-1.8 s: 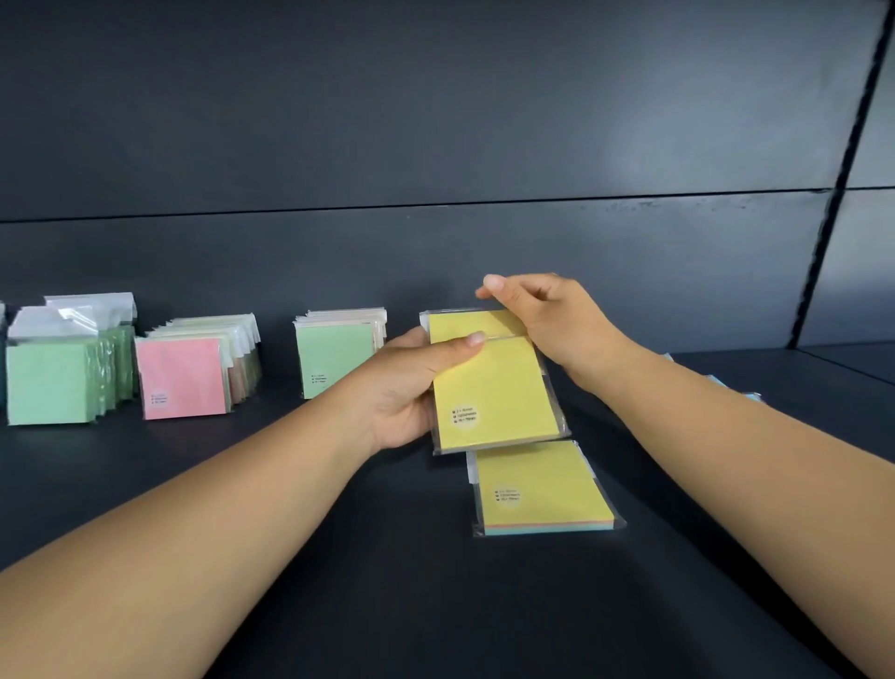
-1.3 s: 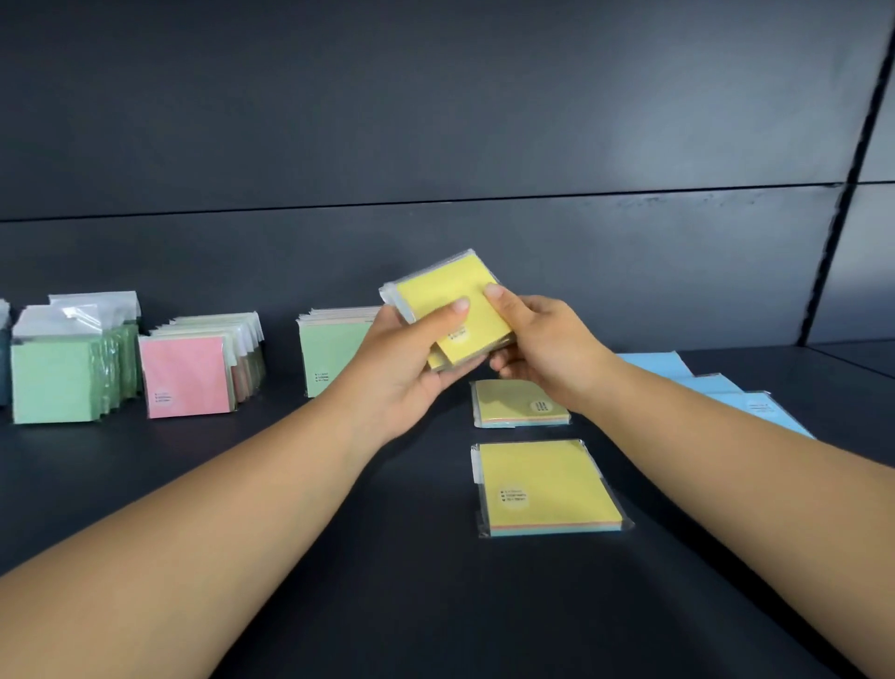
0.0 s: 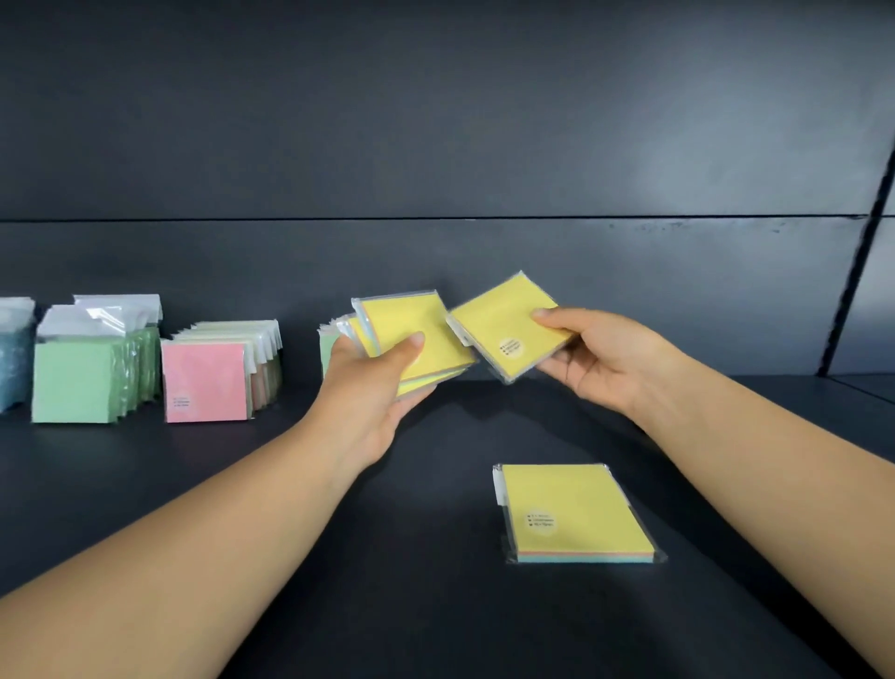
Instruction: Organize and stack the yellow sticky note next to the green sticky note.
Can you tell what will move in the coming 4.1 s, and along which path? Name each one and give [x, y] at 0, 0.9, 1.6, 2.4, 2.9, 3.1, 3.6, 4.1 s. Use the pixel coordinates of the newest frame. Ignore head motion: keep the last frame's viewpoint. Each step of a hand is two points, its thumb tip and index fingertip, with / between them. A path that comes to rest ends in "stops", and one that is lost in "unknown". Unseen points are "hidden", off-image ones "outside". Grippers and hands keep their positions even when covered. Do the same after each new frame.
bunch of yellow sticky note packs: [408, 339] [399, 350] [439, 374] [442, 352] hidden hidden hidden hidden
yellow sticky note pack: [510, 326] [464, 345] [506, 374] [483, 338] hidden hidden hidden hidden
yellow sticky note pack: [575, 512] [575, 512] [643, 421] [549, 371] [519, 426] [524, 428] [513, 389] [485, 357]
left hand: [422, 331]/[410, 316] [442, 341]/[422, 329] [481, 366]/[465, 355] [501, 363]/[498, 326] [496, 444]/[486, 378] [498, 425]/[488, 358] [486, 379]/[481, 373] [462, 351]/[454, 377]
right hand: [524, 319]/[527, 316] [526, 470]/[547, 457] [610, 447]/[612, 400] [540, 330]/[525, 319] [515, 418]/[518, 371] [520, 411]/[524, 372] [536, 398]/[523, 390] [503, 369]/[504, 374]

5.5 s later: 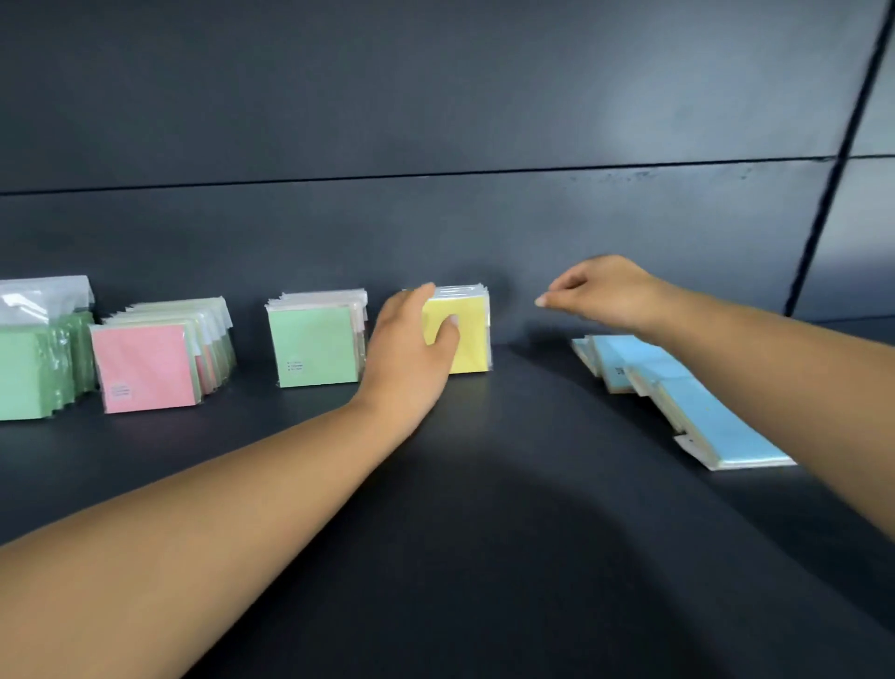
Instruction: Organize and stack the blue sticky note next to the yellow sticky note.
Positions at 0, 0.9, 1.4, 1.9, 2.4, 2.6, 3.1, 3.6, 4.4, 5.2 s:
yellow sticky note pack: [456, 333] [573, 321] stops
blue sticky note pack: [622, 347] [620, 346] [620, 268] [669, 272] [680, 310] [578, 327] [578, 335] [597, 324] [620, 316] [605, 309]
blue sticky note pack: [727, 427] [727, 427] [727, 427] [727, 427] [727, 427] [727, 427] [757, 425] [740, 286] [720, 306] [680, 333]
left hand: [450, 314]/[442, 299] [611, 302]/[568, 338] [608, 253]/[618, 253] [672, 271]/[657, 256] [649, 294]/[652, 292] [564, 313]/[569, 309] [561, 322]/[567, 321] [595, 297]/[585, 302] [669, 299]/[641, 287] [671, 351]/[654, 307]
right hand: [533, 292]/[549, 299] [613, 300]/[617, 328] [639, 252]/[656, 243] [701, 233]/[707, 223] [691, 226]/[700, 233] [690, 294]/[701, 311] [745, 420]/[748, 413] [736, 300]/[732, 283] [726, 290]/[733, 296] [684, 325]/[702, 295]

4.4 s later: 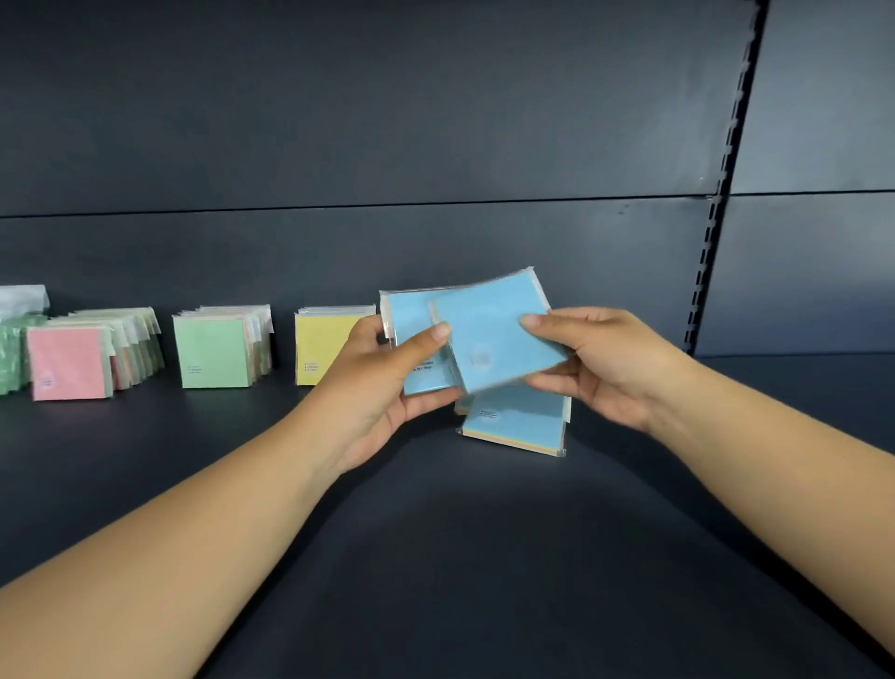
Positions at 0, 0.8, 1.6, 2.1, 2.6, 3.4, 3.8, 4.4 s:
blue sticky note pack: [496, 330] [469, 354] [414, 355] [428, 352] [338, 317] [359, 320] hidden hidden
blue sticky note pack: [516, 419] [516, 419] [549, 370] [500, 350] [399, 323] [412, 325] [393, 335] hidden
blue sticky note pack: [484, 387] [484, 387] [484, 387] [484, 387] [484, 387] [504, 306] [456, 340] [451, 394]
left hand: [448, 322]/[434, 311] [462, 371]/[451, 329] [411, 369]/[416, 340] [461, 342]/[484, 329] [393, 341]/[390, 305] [407, 344]/[411, 320] [450, 366]/[453, 335] [434, 396]/[446, 358]
right hand: [514, 317]/[515, 322] [476, 347]/[511, 321] [564, 350]/[564, 333] [520, 329]/[521, 322] [491, 356]/[524, 379] [495, 281]/[498, 283] [451, 299]/[470, 282] [454, 387]/[449, 348]

